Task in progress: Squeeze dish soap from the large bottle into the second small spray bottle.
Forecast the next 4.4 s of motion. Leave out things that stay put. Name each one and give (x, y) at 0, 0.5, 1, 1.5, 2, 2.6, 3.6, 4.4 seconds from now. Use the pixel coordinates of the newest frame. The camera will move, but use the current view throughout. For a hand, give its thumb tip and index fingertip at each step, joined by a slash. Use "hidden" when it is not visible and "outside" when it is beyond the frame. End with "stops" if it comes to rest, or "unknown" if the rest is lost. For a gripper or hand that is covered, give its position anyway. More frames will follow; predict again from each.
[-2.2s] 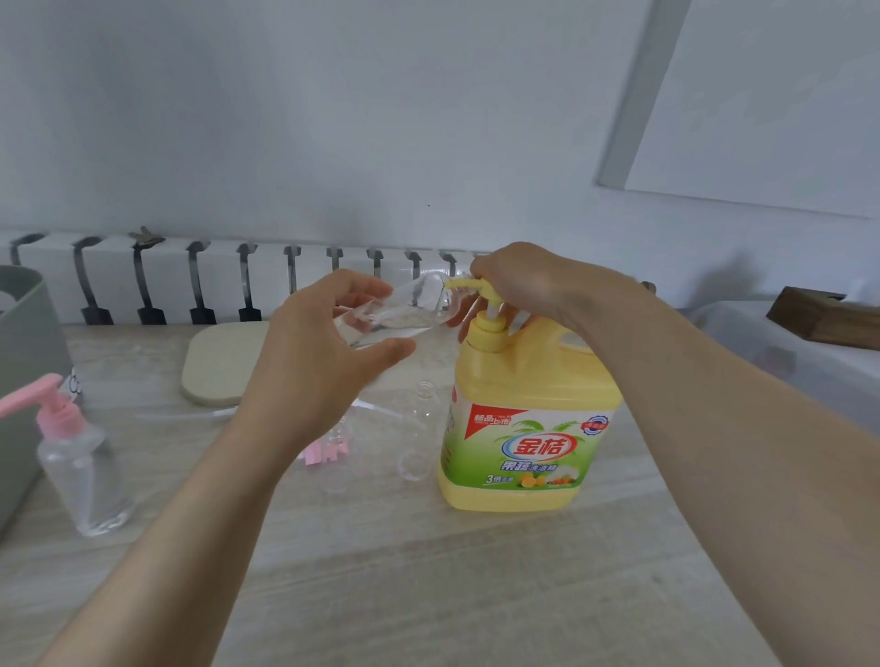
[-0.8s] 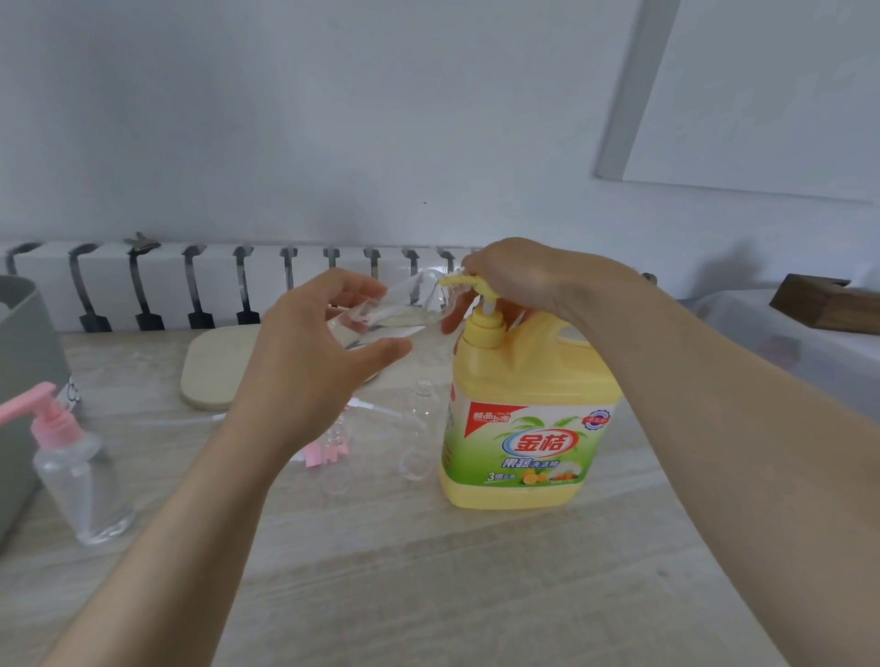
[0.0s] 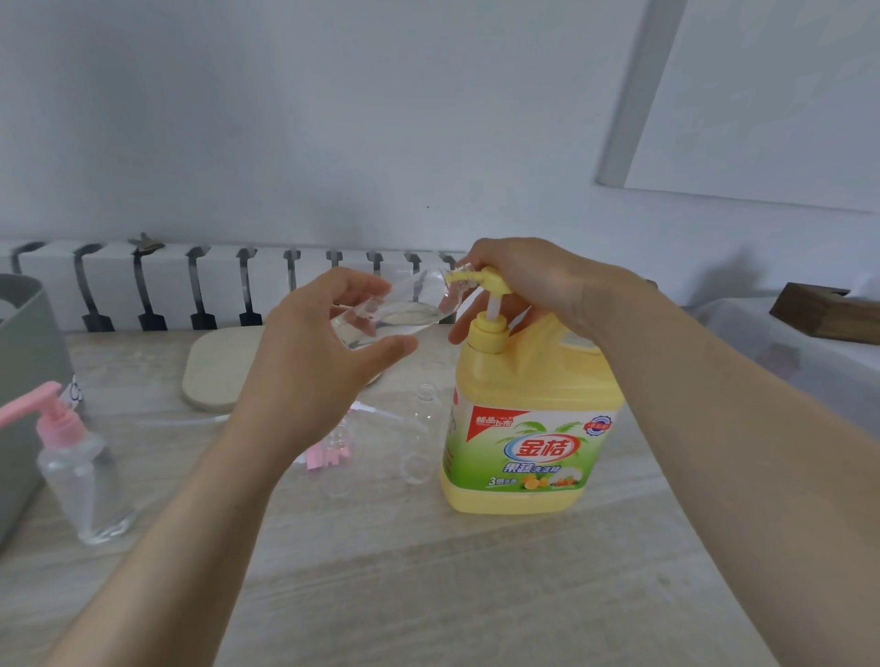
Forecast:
right hand: (467, 260)/(446, 311) (485, 284)/(484, 310) (460, 257)/(441, 307) (466, 257)/(452, 302) (492, 278)/(495, 289) (462, 245)/(442, 304) (471, 255)/(462, 293) (467, 265)/(462, 304)

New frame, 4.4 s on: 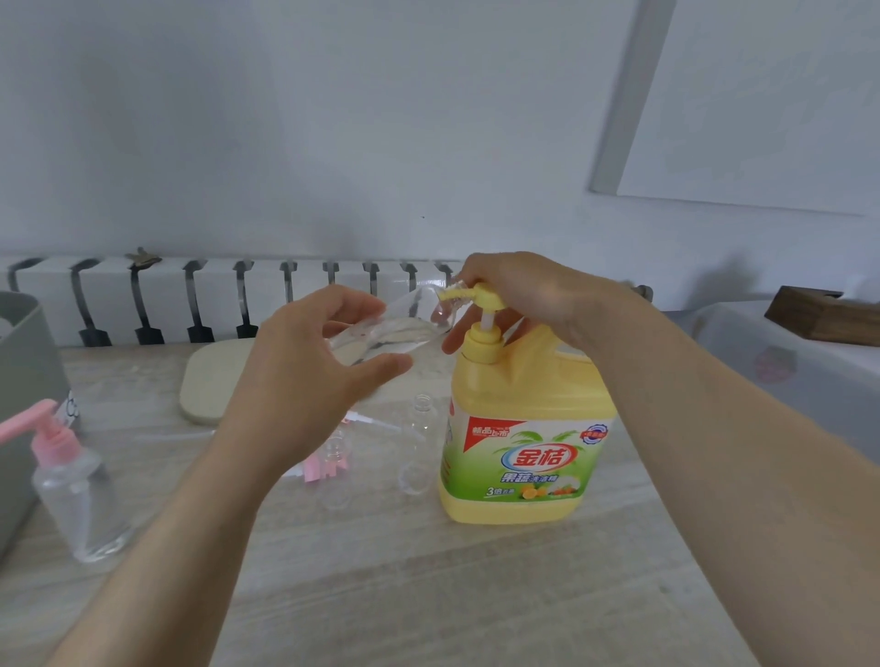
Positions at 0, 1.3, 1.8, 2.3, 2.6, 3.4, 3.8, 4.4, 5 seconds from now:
right hand: (460, 277)/(457, 314) (465, 277)/(469, 317) (479, 286)/(490, 299) (453, 269)/(450, 307) (453, 259)/(443, 302) (480, 288)/(487, 303) (461, 280)/(468, 321) (457, 270)/(450, 306) (479, 285)/(487, 306)

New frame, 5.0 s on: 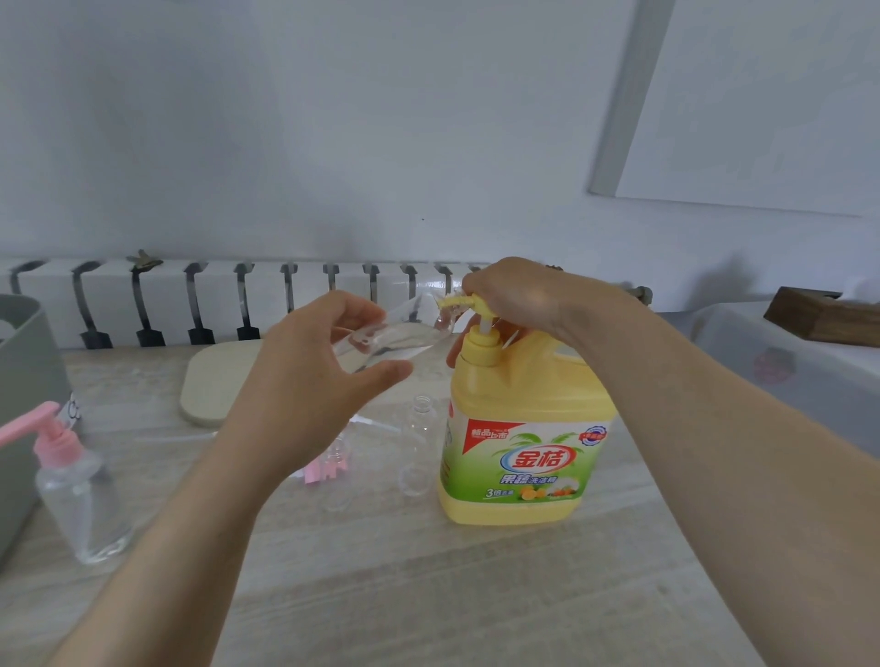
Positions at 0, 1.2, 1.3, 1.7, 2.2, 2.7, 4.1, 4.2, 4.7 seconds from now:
left hand: (411, 364)/(388, 314) (412, 355)/(387, 303) (413, 357)/(390, 305) (413, 362)/(392, 312) (414, 359)/(390, 306) (412, 356)/(388, 306) (410, 352)/(396, 291) (409, 350)/(397, 291) (410, 358)/(398, 301)
right hand: (478, 287)/(486, 308) (474, 278)/(463, 307) (476, 283)/(479, 304) (485, 291)/(482, 310) (453, 262)/(443, 303) (455, 272)/(448, 311) (460, 267)/(443, 315) (459, 275)/(454, 311) (480, 282)/(488, 290)

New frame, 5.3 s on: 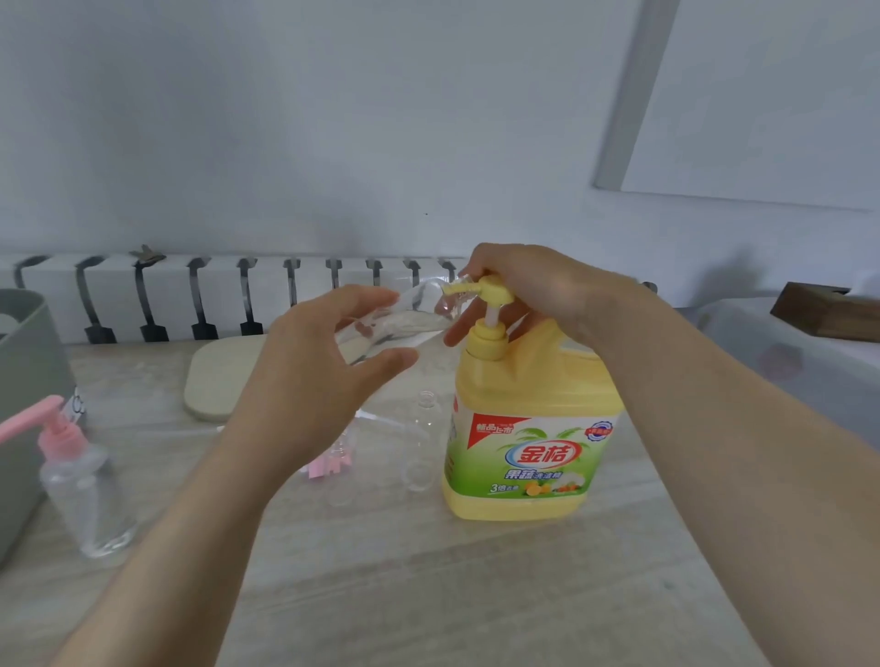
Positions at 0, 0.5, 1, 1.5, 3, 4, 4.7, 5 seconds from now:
right hand: (463, 270)/(453, 302) (473, 268)/(461, 299) (483, 289)/(491, 301) (452, 261)/(450, 301) (473, 280)/(469, 309) (482, 282)/(490, 302) (449, 235)/(444, 291) (458, 266)/(456, 303)

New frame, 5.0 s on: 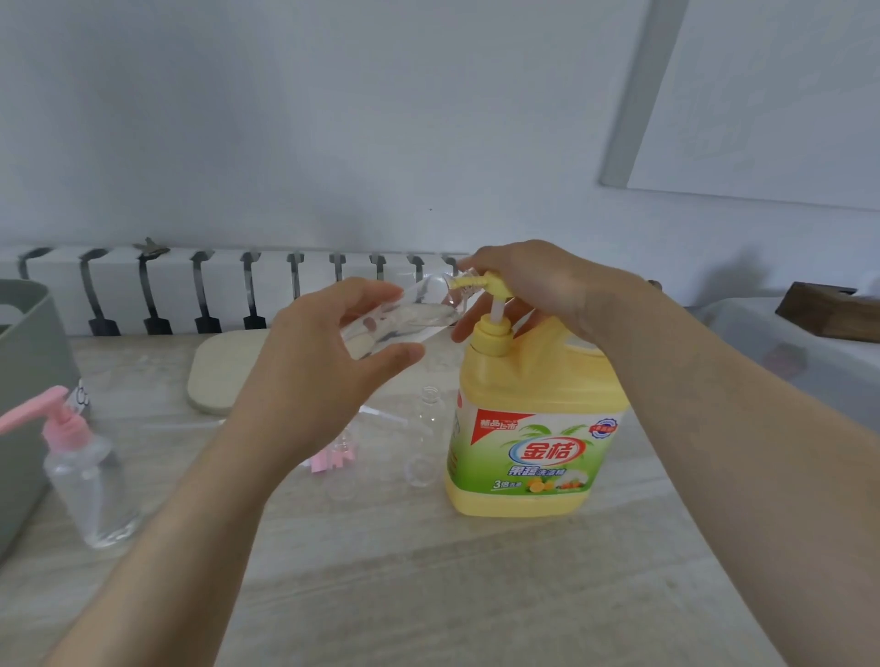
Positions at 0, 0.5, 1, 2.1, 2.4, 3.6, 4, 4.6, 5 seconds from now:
right hand: (464, 261)/(461, 298) (483, 276)/(497, 295) (453, 256)/(453, 298) (481, 283)/(473, 309) (450, 232)/(461, 310) (476, 276)/(467, 326) (480, 289)/(476, 319) (455, 259)/(457, 316) (471, 276)/(482, 325)

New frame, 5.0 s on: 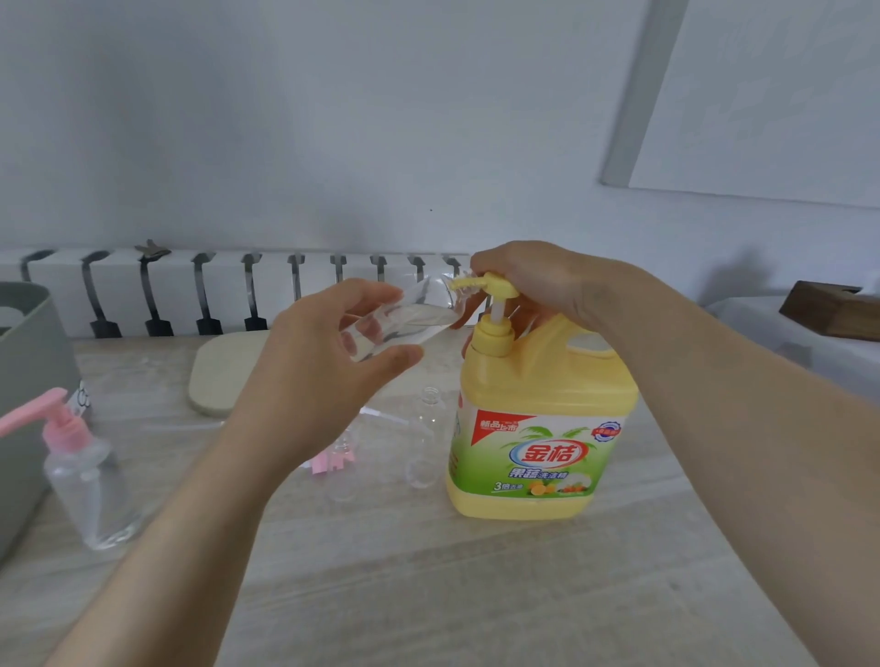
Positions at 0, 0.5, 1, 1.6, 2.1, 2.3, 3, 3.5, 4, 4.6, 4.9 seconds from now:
right hand: (472, 276)/(483, 324) (478, 287)/(491, 329) (456, 245)/(449, 310) (468, 278)/(483, 321) (468, 278)/(481, 321) (456, 259)/(451, 308) (470, 274)/(479, 322) (471, 279)/(479, 323) (458, 257)/(450, 306) (472, 275)/(475, 318) (475, 280)/(489, 312)

